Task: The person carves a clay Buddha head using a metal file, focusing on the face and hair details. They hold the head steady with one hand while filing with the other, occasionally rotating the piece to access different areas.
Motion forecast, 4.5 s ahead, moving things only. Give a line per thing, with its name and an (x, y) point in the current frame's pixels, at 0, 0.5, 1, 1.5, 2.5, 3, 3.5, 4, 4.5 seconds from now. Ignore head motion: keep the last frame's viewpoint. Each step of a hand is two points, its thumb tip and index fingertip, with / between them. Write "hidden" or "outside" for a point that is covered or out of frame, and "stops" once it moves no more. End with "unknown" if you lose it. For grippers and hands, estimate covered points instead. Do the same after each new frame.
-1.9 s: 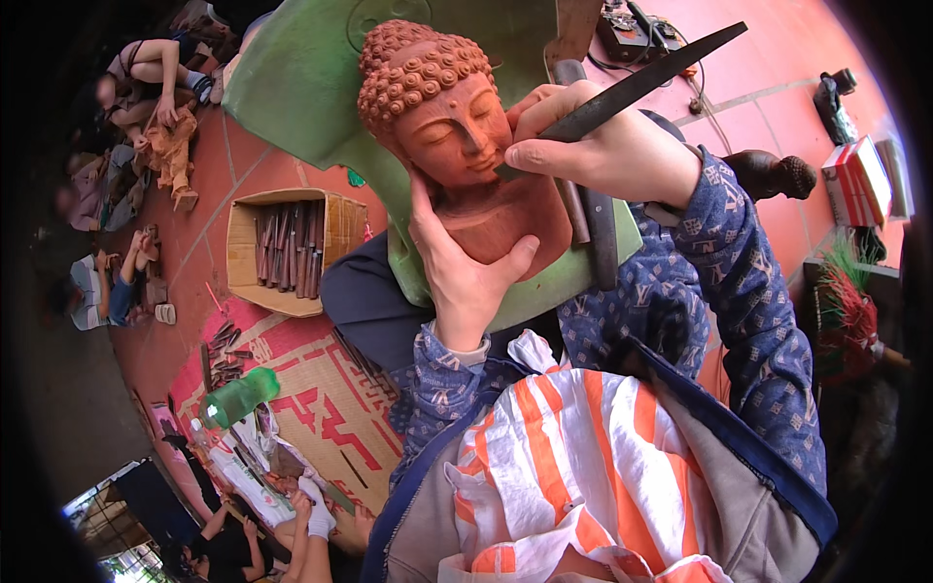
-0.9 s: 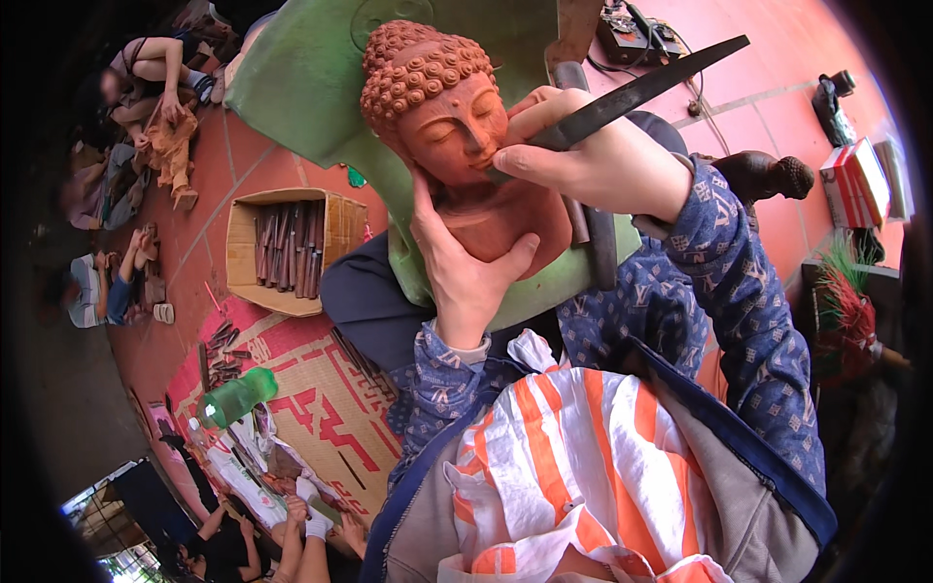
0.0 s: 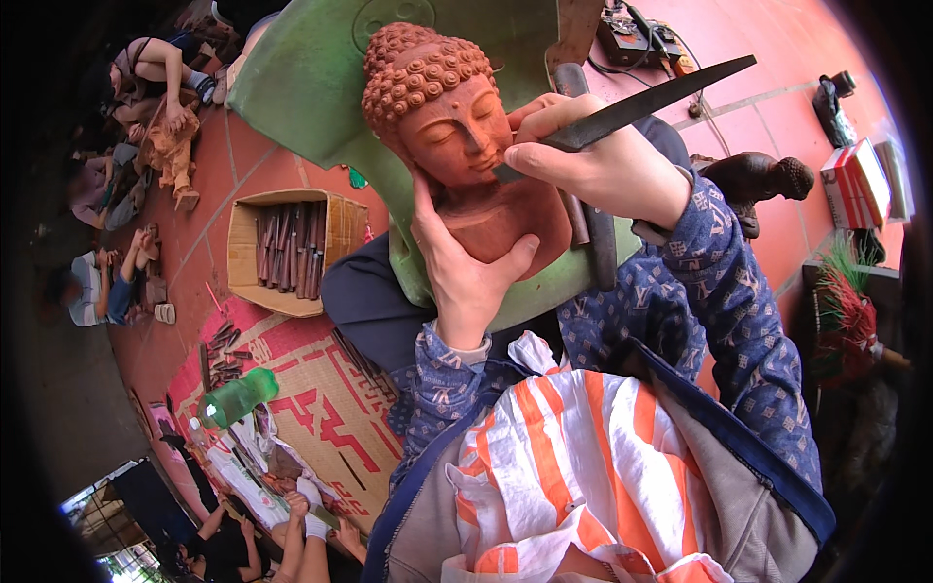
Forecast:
long flat metal file: (624, 111) (623, 115) (626, 113) (618, 114) (638, 167) (614, 223) (635, 180) (615, 206) (614, 209)
right hand: (512, 150)/(515, 149) (508, 154)/(510, 142) (513, 153)/(514, 136) (507, 160)/(510, 146) (527, 169)/(520, 159) (507, 192)/(509, 178) (523, 175)/(516, 164) (514, 186)/(512, 173) (517, 192)/(513, 176)

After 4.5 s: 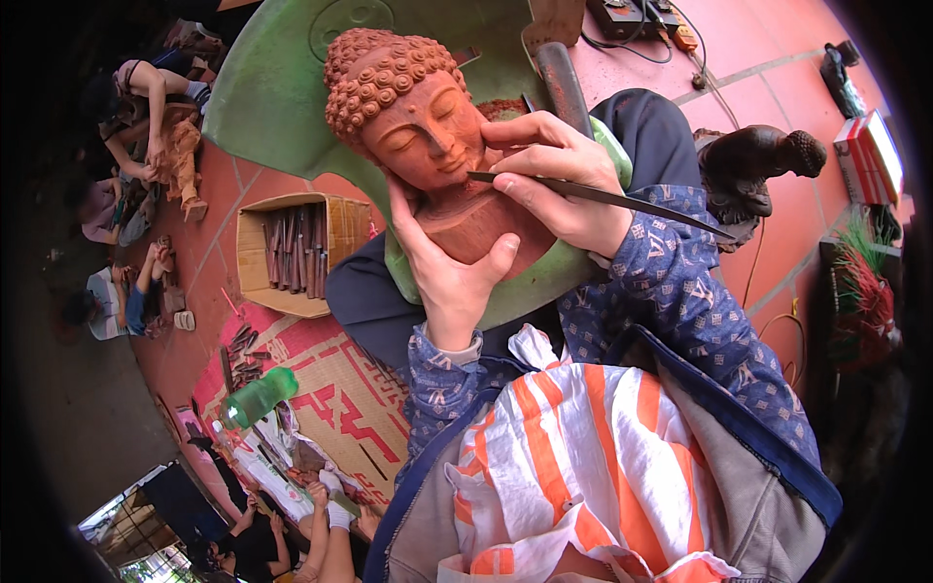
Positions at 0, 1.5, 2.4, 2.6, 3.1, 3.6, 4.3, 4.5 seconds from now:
long flat metal file: (601, 197) (602, 170) (592, 181) (596, 171) (586, 172) (594, 162) (592, 150) (591, 165)
right hand: (497, 187)/(491, 171) (493, 175)/(493, 166) (506, 193)/(501, 177) (508, 190)/(504, 176) (507, 197)/(500, 177) (510, 195)/(505, 178) (515, 176)/(508, 167) (513, 178)/(506, 169)

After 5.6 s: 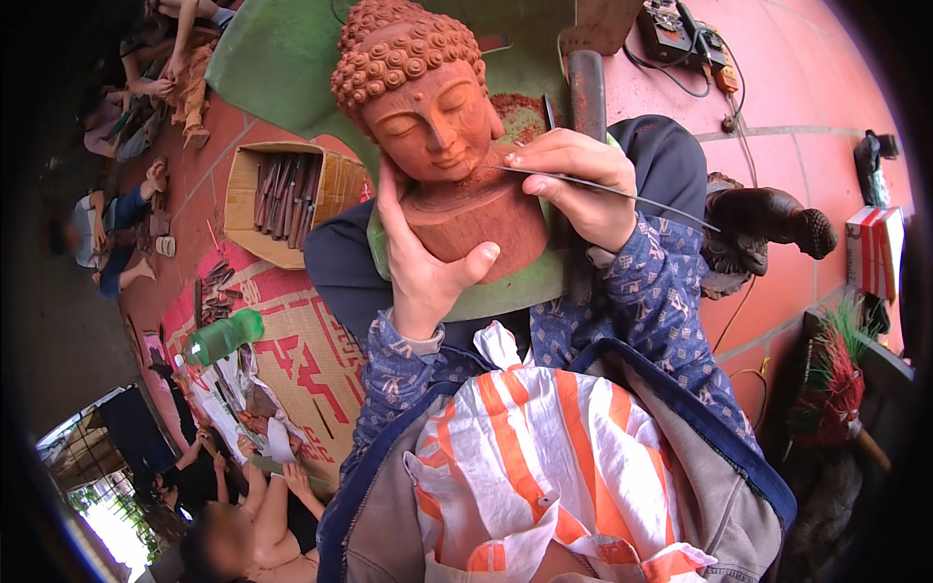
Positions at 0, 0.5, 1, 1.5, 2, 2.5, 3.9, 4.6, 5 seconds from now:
long flat metal file: (604, 188) (587, 210) (615, 178) (614, 222) (583, 278) (615, 249) (603, 244) (620, 239) (620, 241)
right hand: (517, 194)/(514, 167) (491, 202)/(493, 182) (511, 179)/(511, 168) (516, 184)/(524, 177) (497, 183)/(492, 171) (496, 182)/(500, 171) (501, 176)/(504, 169) (511, 176)/(511, 170) (509, 175)/(508, 170)

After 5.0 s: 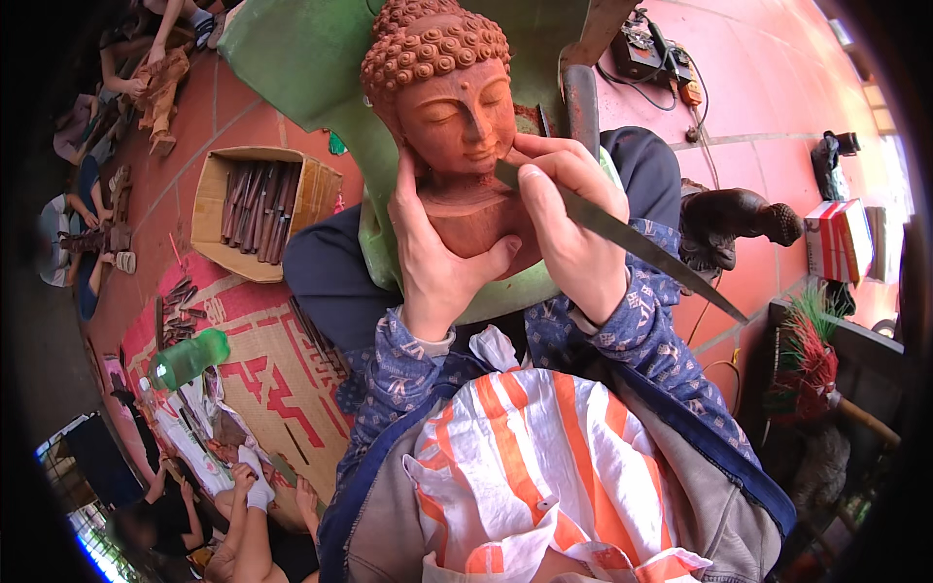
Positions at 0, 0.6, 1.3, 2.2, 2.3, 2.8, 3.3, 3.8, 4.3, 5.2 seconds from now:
reddish-brown Buddha head: (459, 128) (453, 129) (457, 130) (454, 132) (453, 133) (460, 127) (478, 126) stops
long flat metal file: (624, 235) (640, 208) (606, 258) (652, 213) (636, 225) (591, 253) (592, 266) (559, 297) (563, 284) (557, 275)
left hand: (523, 238)/(402, 147) (515, 240)/(401, 149) (520, 240)/(403, 147) (506, 247)/(388, 152) (504, 248)/(386, 151) (505, 243)/(397, 147) (521, 252)/(439, 173) (575, 325)/(578, 302) (509, 212)/(404, 114) (526, 212)/(407, 108)
right hand: (520, 174)/(516, 170) (525, 173)/(516, 171) (513, 191)/(513, 176) (571, 160)/(570, 158) (560, 174)/(562, 167) (531, 202)/(537, 175) (544, 203)/(559, 170) (515, 216)/(525, 178) (534, 225)/(528, 179) (528, 206)/(531, 166)

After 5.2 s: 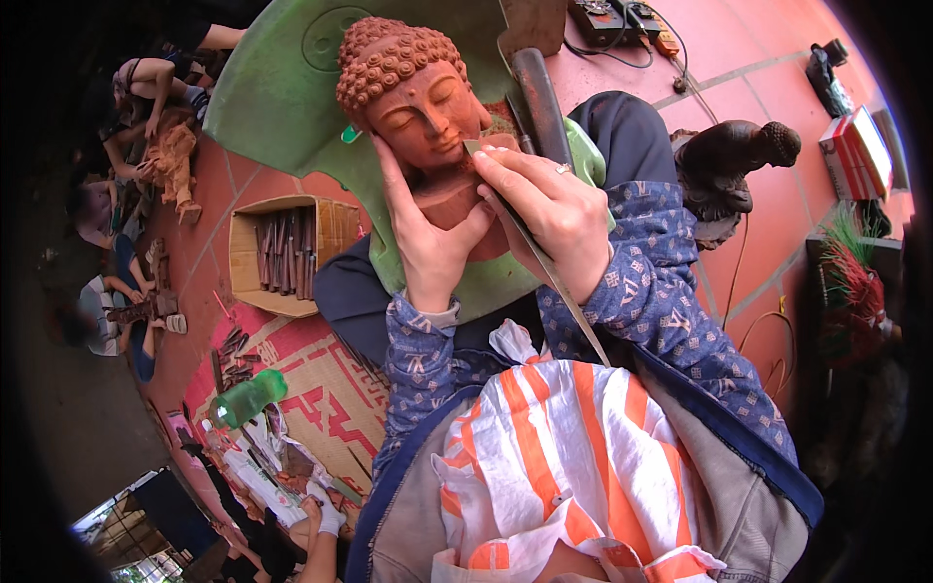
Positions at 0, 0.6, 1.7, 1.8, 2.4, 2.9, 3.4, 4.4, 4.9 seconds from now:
long flat metal file: (536, 252) (531, 255) (545, 240) (541, 240) (545, 234) (530, 255) (522, 254) (527, 252) (594, 186)
right hand: (494, 194)/(482, 157) (491, 194)/(477, 158) (514, 185)/(480, 144) (515, 186)/(480, 146) (515, 182)/(480, 145) (500, 195)/(473, 152) (497, 190)/(472, 144) (499, 187)/(475, 146) (490, 160)/(483, 140)

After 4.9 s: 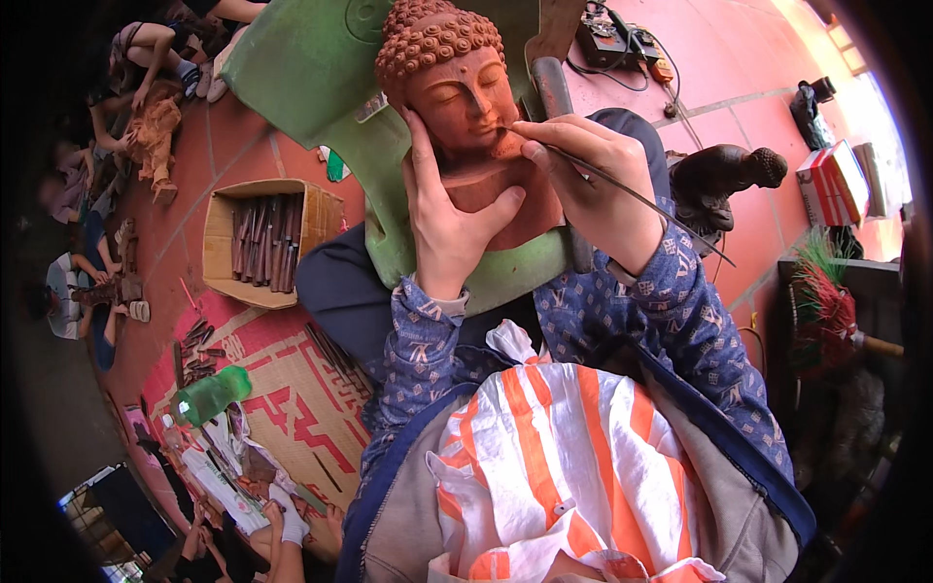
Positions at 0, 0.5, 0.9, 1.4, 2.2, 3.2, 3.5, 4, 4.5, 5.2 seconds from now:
long flat metal file: (621, 185) (561, 238) (591, 217) (601, 210) (565, 239) (584, 238) (613, 212) (579, 228) (575, 240) (591, 238)
right hand: (526, 150)/(521, 130) (519, 175)/(513, 136) (528, 167)/(517, 133) (521, 163)/(512, 138) (527, 169)/(515, 141) (526, 165)/(520, 143) (542, 158)/(538, 132) (519, 166)/(519, 143) (523, 163)/(523, 142) (519, 174)/(519, 151)

